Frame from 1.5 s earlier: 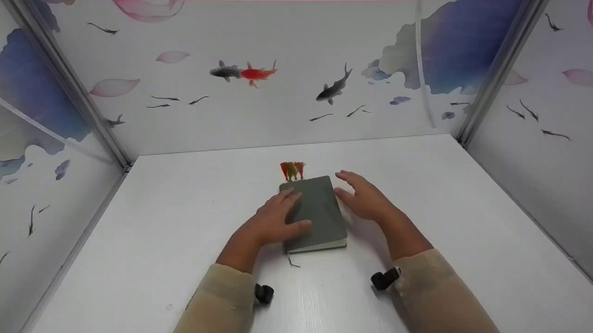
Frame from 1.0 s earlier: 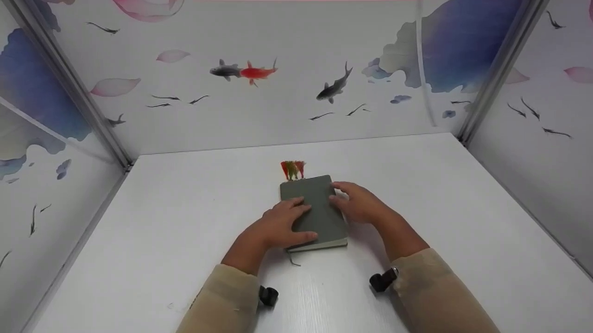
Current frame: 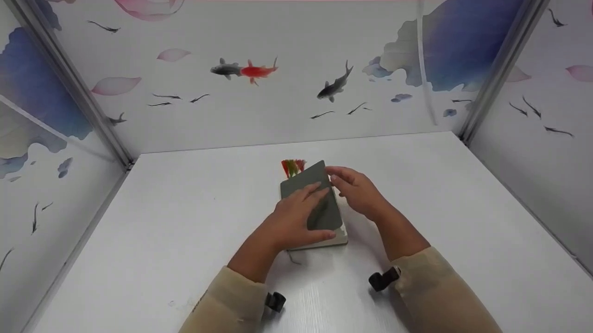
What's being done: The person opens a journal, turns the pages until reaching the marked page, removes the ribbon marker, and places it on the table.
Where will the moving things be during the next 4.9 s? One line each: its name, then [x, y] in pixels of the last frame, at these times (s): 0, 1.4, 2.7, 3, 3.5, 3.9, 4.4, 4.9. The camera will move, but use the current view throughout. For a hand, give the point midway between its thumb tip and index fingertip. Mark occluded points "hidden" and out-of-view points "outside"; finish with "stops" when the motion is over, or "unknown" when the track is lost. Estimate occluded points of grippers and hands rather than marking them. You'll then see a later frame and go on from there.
gray-green journal: [314, 210] [312, 211] [292, 211] [289, 212] stops
left hand: [337, 210] [307, 183] [268, 185] [259, 186] [264, 196] [273, 209] [276, 217] [277, 221]

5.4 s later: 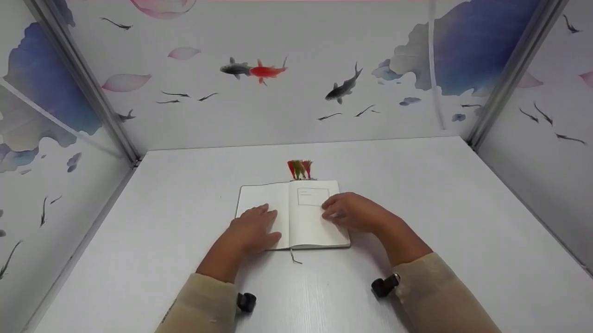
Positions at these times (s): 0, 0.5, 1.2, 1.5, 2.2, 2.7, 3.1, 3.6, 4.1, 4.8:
right hand: [331, 221] [333, 234] [337, 234] [341, 234] [334, 220] [325, 209] [316, 203] [315, 201] [319, 197] [324, 199]

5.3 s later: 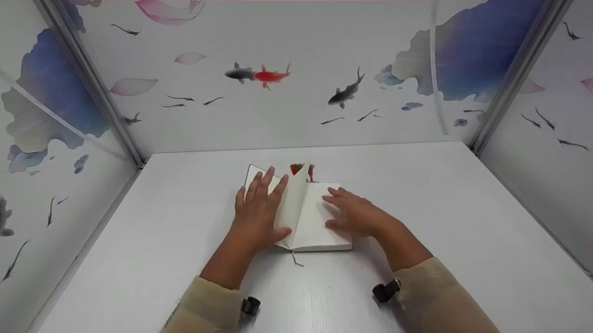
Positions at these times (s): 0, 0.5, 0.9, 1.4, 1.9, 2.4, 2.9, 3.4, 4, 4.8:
left hand: [293, 204] [293, 207] [293, 207] [289, 211] [286, 219] [286, 224] [285, 224] [286, 224] [285, 224] [291, 223]

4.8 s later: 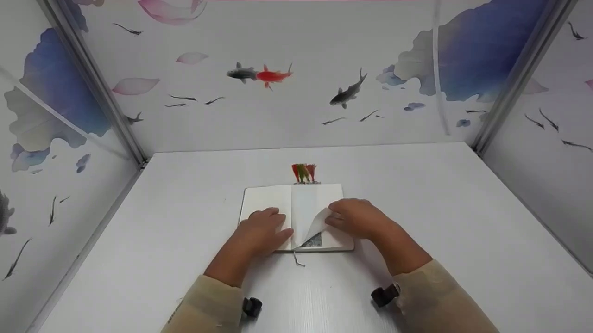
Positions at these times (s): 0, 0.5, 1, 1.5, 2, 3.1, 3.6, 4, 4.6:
pale green bookmark with red tassel: [314, 240] [314, 240] [314, 240] [314, 240] [314, 240] [314, 240] [314, 240] [314, 240] [304, 217]
left hand: [293, 224] [300, 231] [298, 230] [297, 227] [296, 212] [294, 206] [291, 218] [292, 223] unknown
right hand: [332, 216] [330, 218] [329, 215] [327, 206] [325, 198] [325, 200] [324, 203] [323, 203] [308, 206]

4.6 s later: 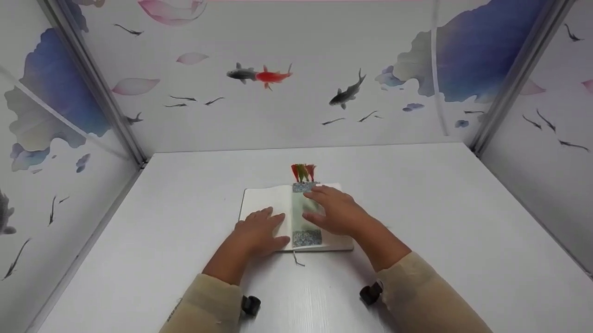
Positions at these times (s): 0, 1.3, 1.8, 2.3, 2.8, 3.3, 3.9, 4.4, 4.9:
pale green bookmark with red tassel: [306, 214] [324, 213] [336, 214] [339, 213] [339, 212] [344, 208] [369, 200] [367, 210] [368, 213]
right hand: [308, 206] [313, 217] [326, 218] [339, 208] [348, 208] [358, 198] [382, 190] [380, 200] [380, 198]

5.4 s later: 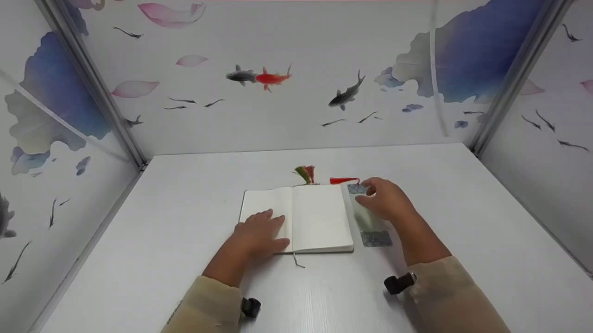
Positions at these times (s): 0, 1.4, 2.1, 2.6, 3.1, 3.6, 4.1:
right hand: [363, 193] [330, 241] [335, 233] [323, 214] [316, 207] stops

